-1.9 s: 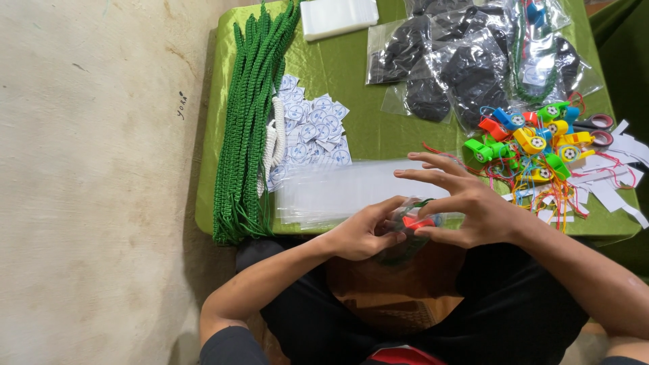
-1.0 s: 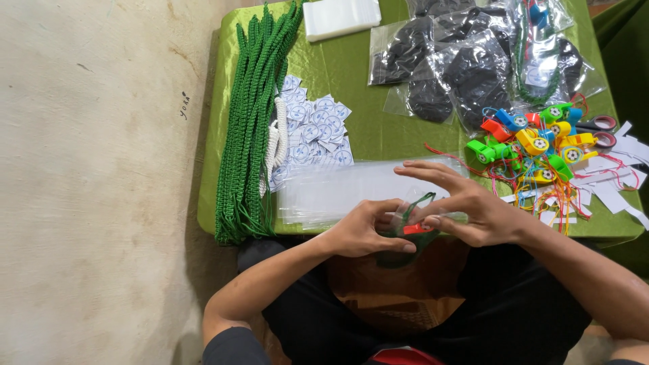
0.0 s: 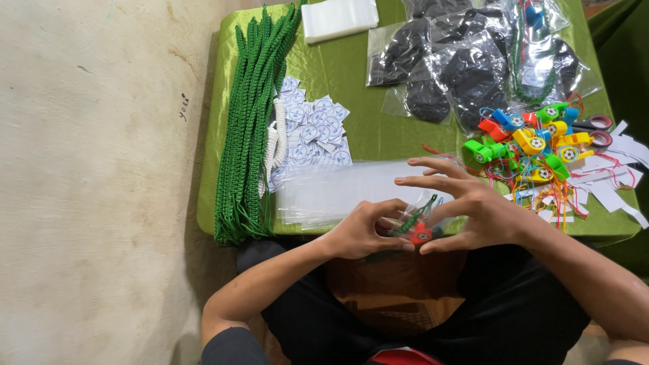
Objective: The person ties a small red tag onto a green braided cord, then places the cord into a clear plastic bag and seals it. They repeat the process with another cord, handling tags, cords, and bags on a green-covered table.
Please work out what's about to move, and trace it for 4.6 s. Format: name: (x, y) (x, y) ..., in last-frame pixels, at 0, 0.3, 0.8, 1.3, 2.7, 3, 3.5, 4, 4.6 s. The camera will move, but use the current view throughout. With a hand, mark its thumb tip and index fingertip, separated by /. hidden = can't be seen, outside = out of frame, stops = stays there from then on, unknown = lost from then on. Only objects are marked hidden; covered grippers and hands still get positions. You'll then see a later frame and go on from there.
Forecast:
left hand: (414, 247)/(420, 218) (416, 251)/(422, 219) (414, 250)/(422, 213) (414, 248)/(419, 215) (413, 232)/(414, 200) stops
right hand: (417, 251)/(428, 228) (417, 250)/(426, 237) (426, 261)/(436, 241) (423, 255)/(422, 248) (448, 165)/(444, 165) (447, 186)/(449, 188) (452, 200)/(434, 174) (470, 197)/(450, 191) (436, 233)/(432, 209)

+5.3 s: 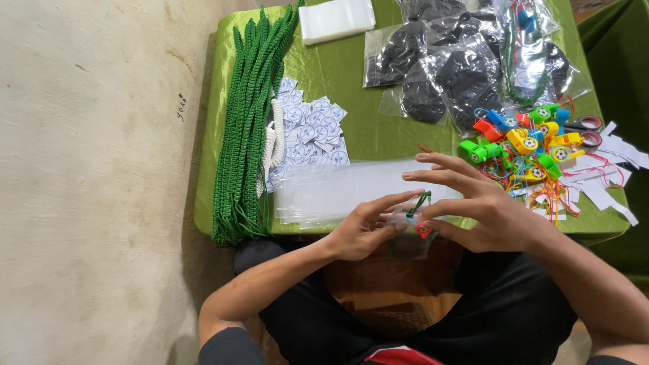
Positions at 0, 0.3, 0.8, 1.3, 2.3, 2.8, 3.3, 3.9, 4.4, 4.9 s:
clear plastic bag: (408, 231) (407, 229) (404, 233) (406, 230) (405, 231) (407, 228) (405, 230) (411, 224) (402, 219) (399, 214)
green braided cord: (413, 212) (410, 217) (407, 240) (397, 231) (403, 228) (407, 229) (408, 232) (403, 226) (395, 214) (401, 199)
red whistle with blue string: (423, 230) (420, 225) (414, 226) (414, 229) (414, 232) (417, 234) (419, 229) (421, 223) (409, 216) (409, 214)
left hand: (404, 225)/(420, 193) (401, 229)/(401, 168) (417, 245)/(417, 222) (415, 248)/(416, 240) (410, 243)/(406, 239) (415, 253)/(422, 234) (415, 251)/(421, 238) (412, 253)/(422, 223) (410, 237)/(417, 214) (407, 239)/(415, 194)
right hand: (427, 224)/(419, 221) (428, 213)/(420, 211) (425, 215)/(414, 212) (419, 249)/(423, 230) (418, 247)/(418, 245) (419, 252)/(424, 239) (422, 245)/(414, 250) (456, 207)/(428, 182) (431, 223)/(415, 215) (479, 154)/(472, 143)

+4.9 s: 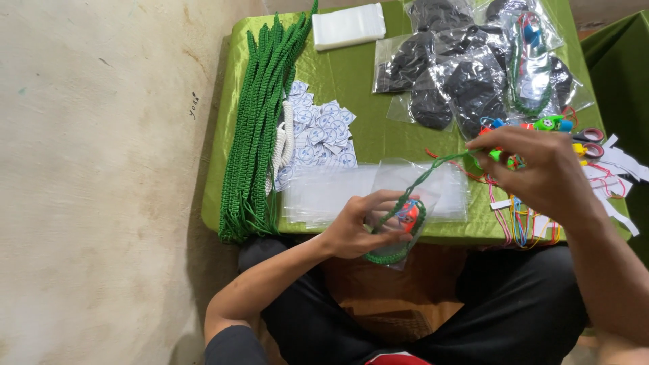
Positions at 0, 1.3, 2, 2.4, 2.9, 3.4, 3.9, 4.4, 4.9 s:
clear plastic bag: (401, 215) (405, 216) (399, 218) (398, 220) (398, 211) (396, 196) (402, 197) (409, 197) (406, 202)
green braided cord: (403, 201) (411, 208) (402, 210) (398, 211) (395, 211) (388, 201) (392, 204) (401, 207) (401, 210)
red whistle with blue string: (410, 215) (418, 219) (415, 217) (414, 224) (413, 215) (404, 190) (408, 191) (411, 195) (408, 199)
left hand: (407, 240)/(416, 196) (415, 242)/(417, 196) (412, 243)/(415, 188) (412, 242)/(413, 189) (411, 238)/(412, 191) (411, 241)/(405, 174) (408, 238)/(410, 191) (409, 235)/(416, 206) (409, 227)/(417, 208)
right hand: (478, 158)/(471, 148) (446, 173)/(415, 168) (424, 214)/(404, 179) (409, 216)/(370, 137) (431, 199)/(398, 147) (424, 175)/(419, 173) (426, 176)/(413, 173) (443, 170)/(430, 165) (430, 193)/(427, 175)

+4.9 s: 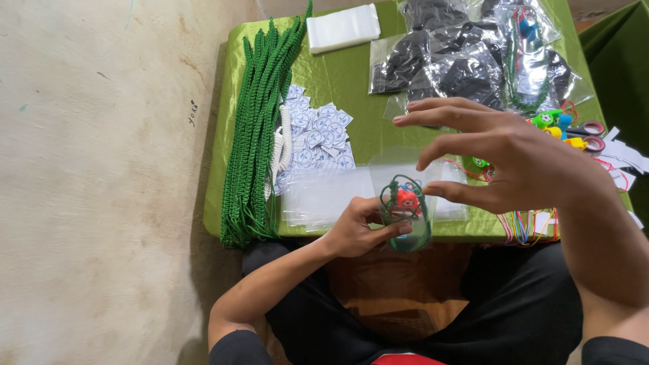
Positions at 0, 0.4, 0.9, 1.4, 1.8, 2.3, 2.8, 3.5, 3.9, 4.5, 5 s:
clear plastic bag: (405, 203) (413, 197) (408, 190) (403, 189) (405, 185) (412, 193) stops
green braided cord: (400, 211) (409, 208) (403, 204) (398, 203) (402, 200) (409, 205) stops
red whistle with blue string: (407, 200) (409, 200) (407, 190) (402, 188) (401, 175) (412, 179) (414, 181) stops
small white printed paper label: hidden hidden hidden hidden hidden hidden hidden (343, 159) (388, 100) (440, 119) (431, 166)
left hand: (408, 228)/(416, 209) (409, 252)/(414, 189) (410, 246)/(413, 185) (409, 238)/(417, 205) (409, 232)/(416, 197) (408, 234)/(421, 190) (409, 235)/(422, 190) (409, 233)/(421, 189) (411, 238)/(422, 192) (413, 238)/(421, 204) (411, 232)/(416, 201)
right hand: (426, 194)/(423, 177) (427, 178)/(425, 171) (426, 183)/(413, 184) (416, 179)/(405, 177) (411, 144)/(404, 140) (359, 150)/(361, 147) (351, 161)/(352, 153) (348, 161)/(349, 154) (396, 107)/(385, 87) (455, 116)/(446, 116) (429, 165)/(443, 167)

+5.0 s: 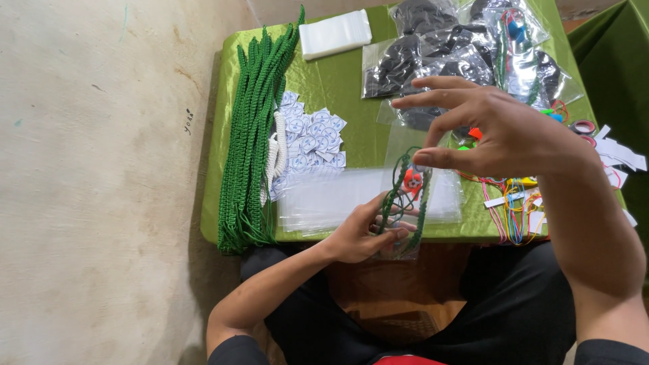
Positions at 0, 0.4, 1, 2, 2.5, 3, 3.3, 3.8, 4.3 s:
clear plastic bag: (407, 193) (407, 192) (396, 205) (394, 214) (388, 212) (392, 219) (390, 220) (388, 219) (392, 208)
green braided cord: (404, 203) (405, 204) (396, 215) (394, 219) (390, 221) (393, 224) (391, 224) (388, 222) (391, 210)
red whistle with blue string: (412, 179) (411, 181) (396, 198) (393, 201) (389, 200) (391, 202) (388, 203) (382, 203) (385, 183)
small white printed paper label: (422, 165) (421, 173) hidden (394, 257) (391, 257) (394, 259) (395, 258) (392, 257) (392, 249)
left hand: (406, 232)/(410, 201) (407, 234)/(411, 199) (392, 212)/(396, 183) (367, 183)/(368, 170) (364, 180)/(356, 171) (363, 177)/(366, 174) (380, 200)/(376, 169) (383, 197)/(373, 166) (383, 198)/(356, 143)
right hand: (420, 165)/(435, 167) (419, 160)/(420, 161) (400, 186)/(403, 185) (410, 178)/(406, 175) (410, 176)/(407, 165) (406, 178)/(406, 174) (404, 180)/(402, 175) (391, 207)/(384, 190) (396, 196)/(394, 163)

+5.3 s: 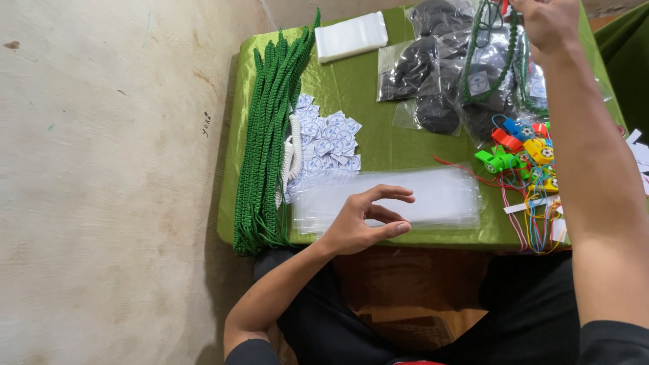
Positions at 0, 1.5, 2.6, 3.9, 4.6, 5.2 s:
clear plastic bag: (492, 49) (490, 79) (484, 62) (473, 50) (473, 64) (472, 72)
green braided cord: (489, 53) (485, 91) (447, 64) stops
red whistle with blue string: (504, 6) hidden (475, 31) (475, 31) (475, 31) hidden
small white printed paper label: (479, 83) (491, 101) (480, 96) stops
left hand: (406, 228)/(410, 195) (405, 228)/(411, 205) (256, 141)/(249, 141) (270, 140)/(249, 130) stops
right hand: outside (452, 43)/(468, 8) (415, 203)/(405, 179) (437, 83)/(466, 46) (472, 22)/outside (440, 24)/outside

